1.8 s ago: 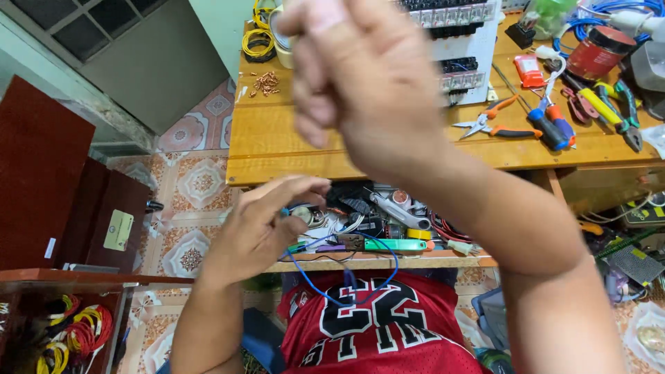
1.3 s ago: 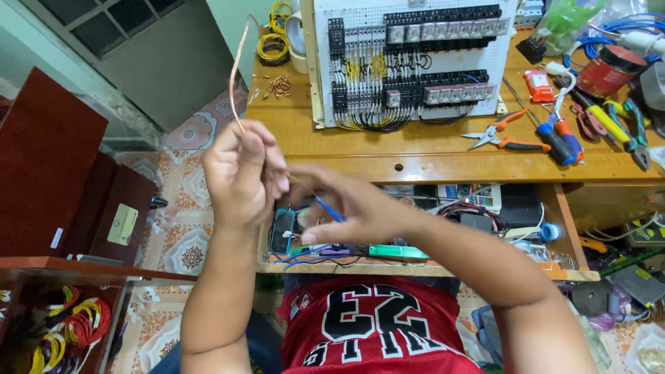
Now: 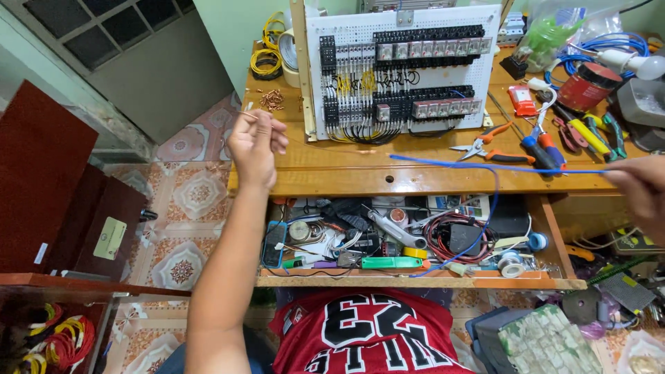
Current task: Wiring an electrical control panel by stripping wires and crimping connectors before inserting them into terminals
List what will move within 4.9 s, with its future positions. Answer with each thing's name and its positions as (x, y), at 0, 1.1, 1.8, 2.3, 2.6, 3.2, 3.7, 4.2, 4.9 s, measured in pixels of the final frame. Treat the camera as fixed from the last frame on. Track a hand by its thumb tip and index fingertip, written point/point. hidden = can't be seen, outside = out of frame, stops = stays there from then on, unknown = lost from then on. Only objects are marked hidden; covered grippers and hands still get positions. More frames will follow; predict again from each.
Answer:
blue insulated wire with exposed copper core: (492, 169) (403, 180) (390, 181) (371, 177) (379, 180) (387, 189) (401, 193) (400, 195) (395, 186)
left hand: (265, 113)/(270, 119) (284, 139)/(269, 156) (372, 182)/(372, 178) (359, 164)/(354, 165) (364, 173)/(365, 171) (359, 175)/(356, 176) (350, 186)/(345, 184) (349, 184)/(355, 181) (349, 191)/(346, 190)
right hand: (609, 169)/(605, 171) (411, 177)/(406, 172) (405, 174)/(405, 163) (405, 203)/(388, 192) (425, 193)/(407, 185) (449, 207)/(428, 195) (509, 193)/(522, 214) (532, 200)/(534, 206) (523, 159)/(534, 155)

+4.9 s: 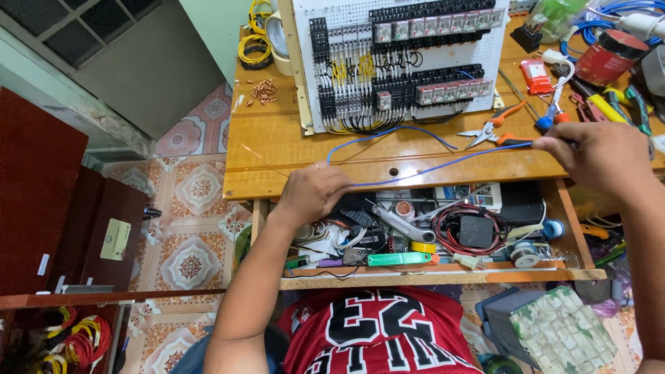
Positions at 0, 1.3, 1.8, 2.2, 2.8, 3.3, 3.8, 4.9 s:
blue insulated wire with exposed copper core: (400, 179) (397, 176) (382, 167) (380, 167) (348, 165) (339, 166) (336, 167) (333, 165)
silver-white utility knife: (402, 224) (402, 224) (391, 220) (383, 217) (369, 161) (359, 161) (342, 160) (337, 163)
left hand: (350, 187)/(348, 187) (348, 173)/(345, 171) (340, 164)/(336, 167) (341, 167)/(333, 168) (337, 169)/(332, 166) (330, 169)/(330, 165) (329, 170)/(330, 164) (327, 170)/(326, 170)
right hand: (539, 143)/(550, 137) (541, 191)/(543, 188) (389, 232)/(388, 212) (389, 233)/(389, 213) (364, 169)/(353, 154) (354, 167)/(353, 158) (349, 164)/(347, 159) (342, 170)/(342, 164)

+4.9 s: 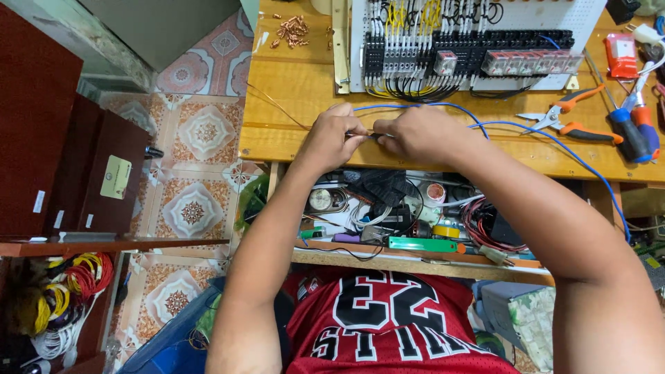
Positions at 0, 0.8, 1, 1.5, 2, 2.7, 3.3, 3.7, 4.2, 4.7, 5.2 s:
blue insulated wire with exposed copper core: (370, 135) (371, 135) (372, 137) (374, 136) (377, 137) (376, 135) (377, 135) (380, 134) (384, 135) (382, 135) (378, 134)
silver-white utility knife: (379, 135) hidden hidden hidden hidden hidden hidden hidden (402, 130) (401, 129) hidden
right hand: (382, 143)/(381, 135) (383, 141)/(384, 136) (381, 140)/(385, 139) (383, 140)/(394, 140) (384, 140)/(397, 141) (387, 139)/(391, 141) (390, 140)/(397, 142) (398, 142)/(402, 140) (403, 137)/(402, 129) (401, 138)/(399, 128) (393, 138)/(395, 133)

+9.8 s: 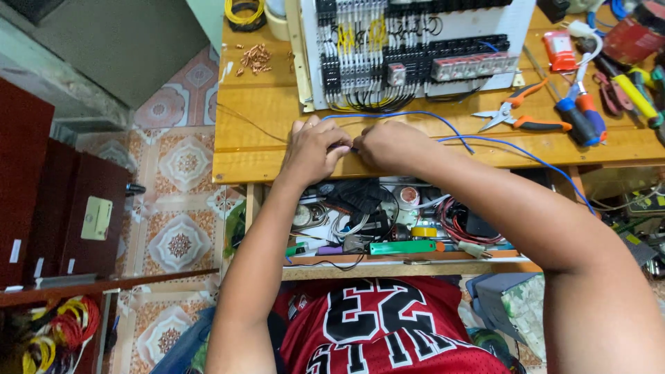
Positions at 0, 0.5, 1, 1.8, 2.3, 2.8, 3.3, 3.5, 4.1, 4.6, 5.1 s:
blue insulated wire with exposed copper core: (353, 150) (353, 149) (353, 150) (354, 150) (354, 151) (362, 153) (364, 152) (363, 153) (365, 152) (372, 152) (376, 150)
silver-white utility knife: hidden hidden hidden hidden hidden hidden hidden hidden hidden (399, 141) (428, 113)
left hand: (349, 150)/(347, 147) (347, 146)/(342, 148) (347, 146)/(344, 148) (346, 146)/(343, 148) (346, 146)/(342, 148) (353, 153)/(350, 147) (361, 147)/(357, 150) (360, 147)/(356, 149) (361, 148)/(355, 150) (363, 151)/(355, 144) (332, 148)/(354, 149)
right hand: (356, 149)/(371, 150) (362, 154)/(372, 153) (364, 156)/(372, 152) (368, 158)/(377, 153) (374, 157)/(381, 154) (371, 156)/(381, 153) (369, 152)/(384, 152) (374, 156)/(387, 156) (379, 156)/(386, 153) (386, 148)/(387, 137) (416, 122)/(422, 115)

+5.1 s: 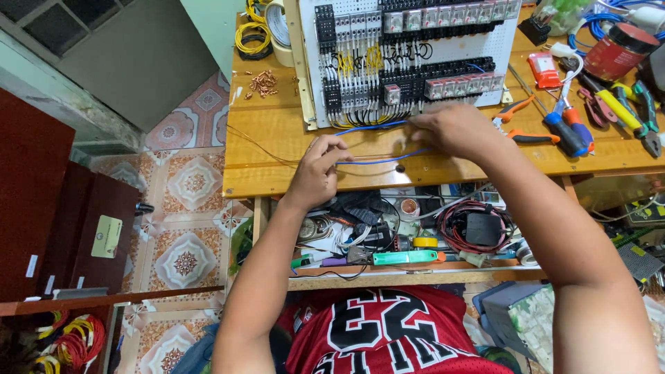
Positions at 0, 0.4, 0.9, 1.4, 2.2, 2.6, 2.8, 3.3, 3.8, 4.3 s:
blue insulated wire with exposed copper core: (374, 161) (376, 164) (358, 168) (354, 151) (363, 160) (364, 155) (358, 158) (347, 167) (366, 198) (355, 201)
silver-white utility knife: (418, 124) (436, 134) (506, 143) stops
left hand: (333, 161)/(354, 160) (344, 160)/(354, 153) (365, 168)/(360, 150) (349, 157)/(336, 162) (365, 200)/(343, 227) (370, 206)/(343, 233) (366, 208)/(340, 235) (341, 195)/(325, 219) (341, 188)/(322, 208) (313, 170)/(294, 183)
right hand: (411, 136)/(417, 129) (425, 142)/(426, 123) (355, 140)/(345, 137) (358, 149)/(361, 141) (365, 67)/(381, 78) (362, 36)/(384, 44) (352, 35)/(375, 39) (357, 116)/(356, 96) (359, 222)/(341, 201) (383, 197)/(368, 207)

